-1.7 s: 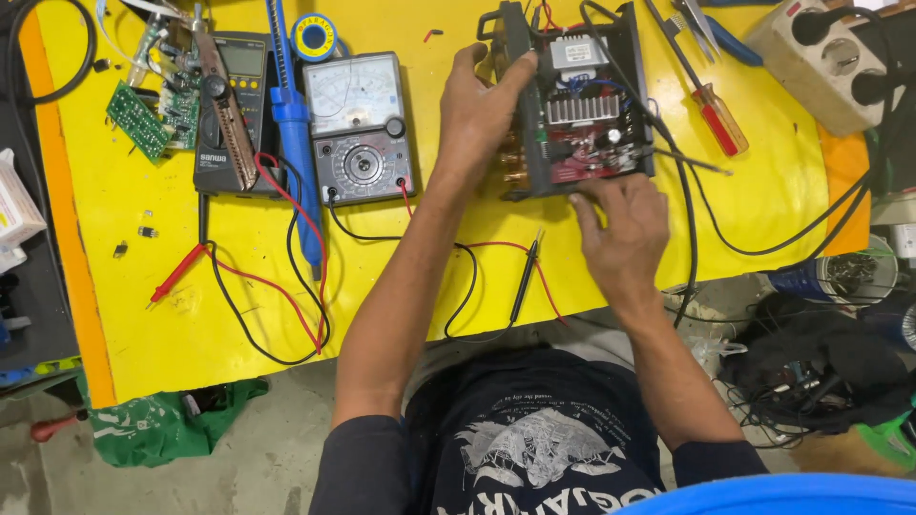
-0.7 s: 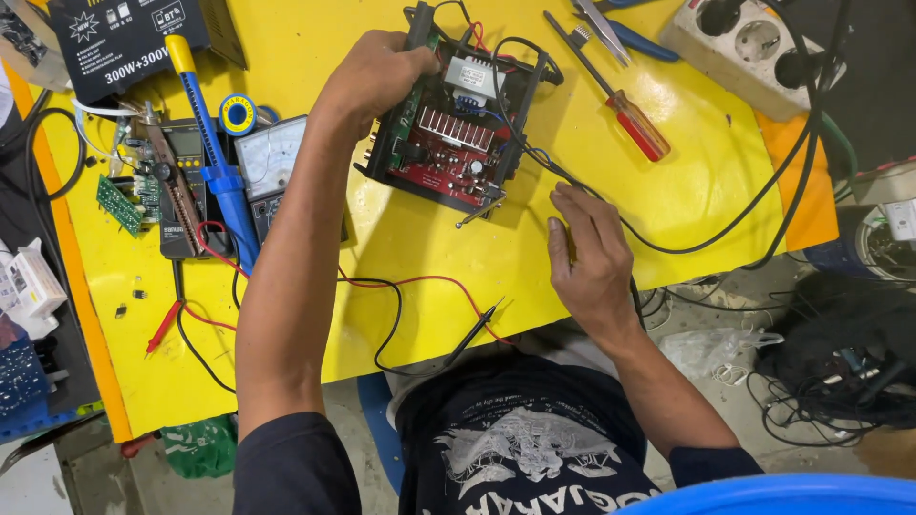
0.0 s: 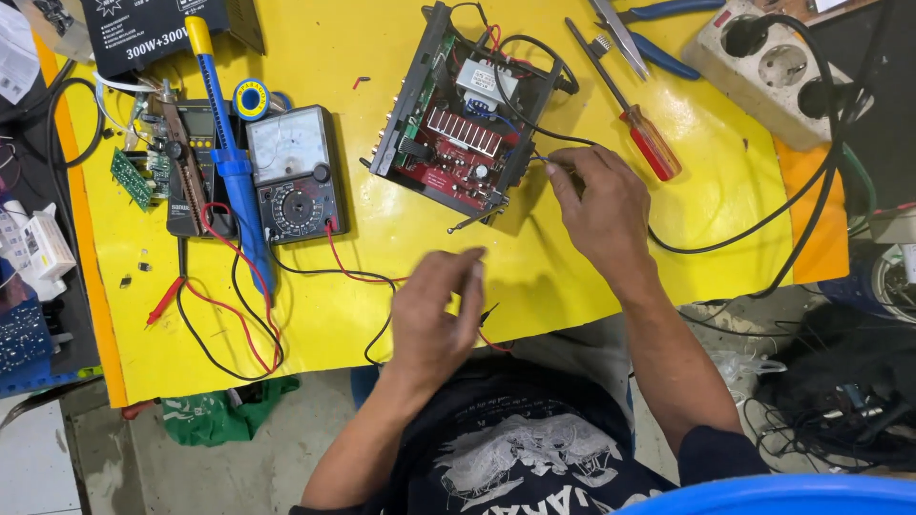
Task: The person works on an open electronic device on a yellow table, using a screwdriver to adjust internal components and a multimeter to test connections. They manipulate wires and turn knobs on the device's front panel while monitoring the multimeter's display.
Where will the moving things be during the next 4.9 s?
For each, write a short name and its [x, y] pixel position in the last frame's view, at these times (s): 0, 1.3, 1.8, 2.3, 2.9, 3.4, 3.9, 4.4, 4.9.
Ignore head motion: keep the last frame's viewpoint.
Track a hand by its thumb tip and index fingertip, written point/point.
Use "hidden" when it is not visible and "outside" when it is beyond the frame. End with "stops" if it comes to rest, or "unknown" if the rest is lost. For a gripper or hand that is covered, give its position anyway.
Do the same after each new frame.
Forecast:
thick black speaker cable: [561, 166] [609, 274] [612, 289] hidden hidden hidden hidden hidden hidden
left hand: [478, 267]/[488, 250] [530, 232]/[527, 181] [536, 234]/[516, 199] [542, 235]/[522, 235] [542, 233]/[521, 231] [538, 235]/[520, 219] [538, 231]/[521, 219] [540, 231]/[515, 207] [530, 230]/[516, 194]
right hand: [550, 165]/[554, 155] [544, 170]/[535, 167] [535, 174]/[535, 171] [535, 177]/[535, 171] [536, 172]/[535, 172] [537, 171]/[536, 170] [540, 175]/[539, 174] [531, 186]/[535, 177] [540, 192]/[545, 188]

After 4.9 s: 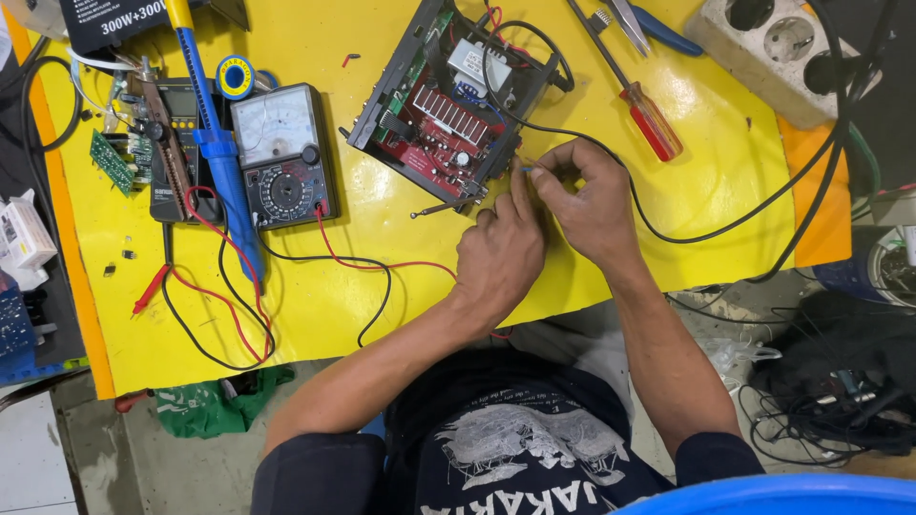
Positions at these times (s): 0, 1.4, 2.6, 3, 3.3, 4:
left hand: [525, 213]/[510, 175] [487, 207]/[452, 217] [464, 191]/[425, 197] stops
right hand: [535, 173]/[540, 168] [527, 172]/[533, 172] [490, 184]/[499, 191] [489, 184]/[495, 191] stops

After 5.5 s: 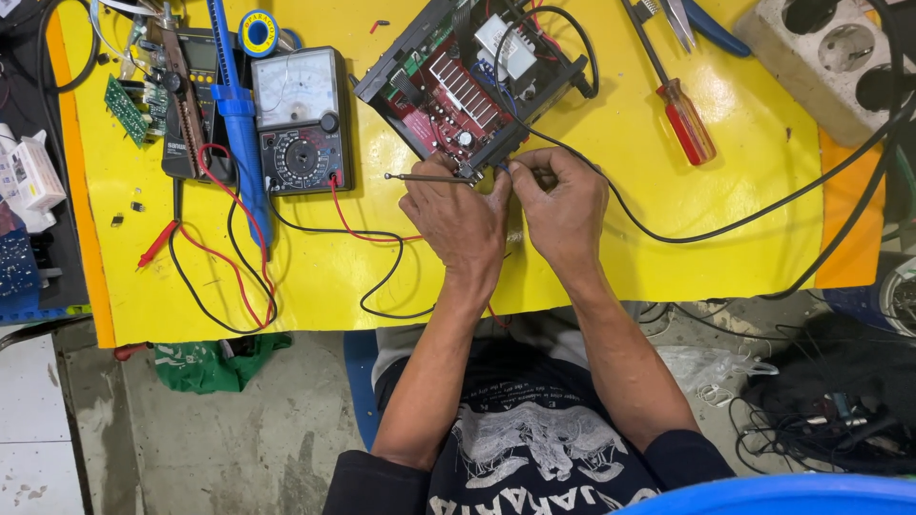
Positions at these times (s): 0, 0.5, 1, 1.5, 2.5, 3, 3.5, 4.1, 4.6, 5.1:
open black amplifier with gold knobs: [469, 83] [470, 82] [513, 88] [513, 91] [532, 90] stops
thick black speaker cable: hidden hidden [587, 331] [557, 329] [499, 325] stops
left hand: [494, 167]/[452, 166] [492, 170]/[450, 166] [597, 241]/[578, 181] [426, 120]/[424, 92] [477, 140]/[479, 122] [477, 139]/[479, 124] [476, 140]/[476, 127] [469, 135]/[476, 134] [479, 141]/[475, 133] [477, 142]/[472, 135]
right hand: [520, 167]/[516, 163] [518, 161]/[518, 160] [604, 139]/[600, 118] [561, 173]/[587, 157] [620, 134]/[624, 109] [620, 133]/[626, 111] [612, 135]/[617, 107] stops

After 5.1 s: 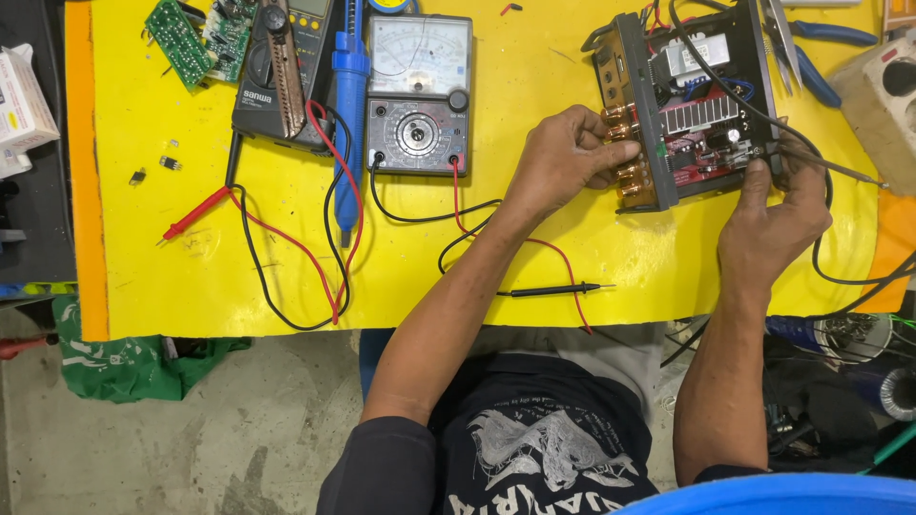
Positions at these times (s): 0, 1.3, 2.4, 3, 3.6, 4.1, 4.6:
left hand: [634, 149]/[611, 141] [633, 147]/[610, 140] [626, 144]/[609, 141] [604, 137]/[590, 113] [785, 177]/[784, 168] [793, 158]/[791, 179] [651, 86]/[665, 60]
right hand: [761, 158]/[777, 140] [762, 160]/[784, 134] [741, 174]/[790, 144] [846, 186]/[906, 169] [870, 175]/[859, 168] unknown

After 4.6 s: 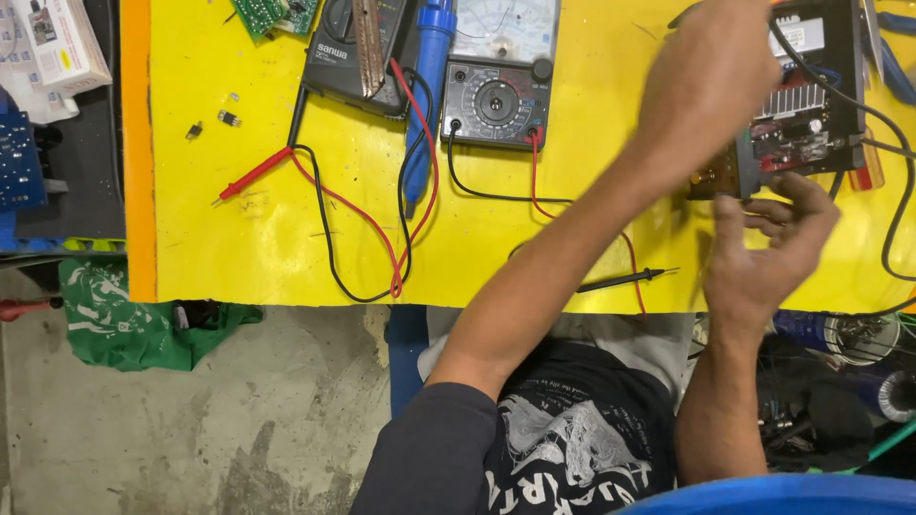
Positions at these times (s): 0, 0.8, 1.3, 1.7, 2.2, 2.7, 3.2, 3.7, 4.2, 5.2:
left hand: [741, 62]/[761, 34] [739, 37]/[723, 15] [738, 38]/[723, 12] [737, 41]/[724, 6] [738, 43]/outside [740, 40]/[722, 6] stops
right hand: [744, 201]/[799, 186] [750, 178]/[797, 160] [746, 155]/[788, 153] [746, 177]/[791, 167] [748, 168]/[788, 163] [749, 145]/[783, 157] [754, 173]/[795, 169] [748, 175]/[790, 172] [749, 166]/[788, 164] [751, 161]/[786, 161]

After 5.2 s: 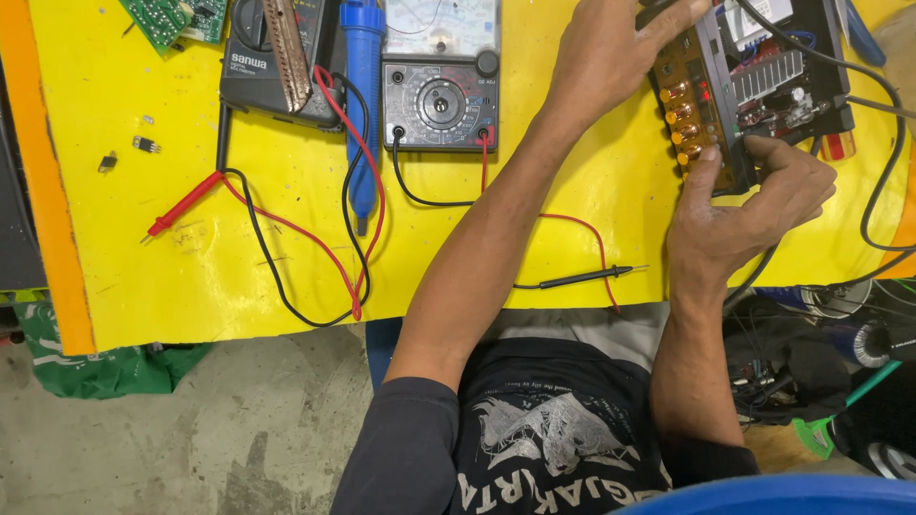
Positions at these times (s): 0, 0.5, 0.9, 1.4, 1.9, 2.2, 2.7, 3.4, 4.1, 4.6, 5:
left hand: [701, 11]/outside [701, 12]/outside [700, 11]/outside [702, 13]/outside [716, 13]/outside [722, 13]/outside [725, 14]/[686, 4] [722, 17]/outside [701, 8]/outside [668, 1]/outside [656, 100]/[626, 134]
right hand: [717, 150]/[753, 149] [718, 150]/[752, 149] [717, 150]/[751, 149] [719, 150]/[755, 149] [732, 153]/[767, 150] [743, 152]/[777, 149] [754, 151]/[786, 148] [746, 153]/[783, 149] [724, 153]/[756, 149] [718, 185]/[762, 162] [692, 193]/[750, 169]

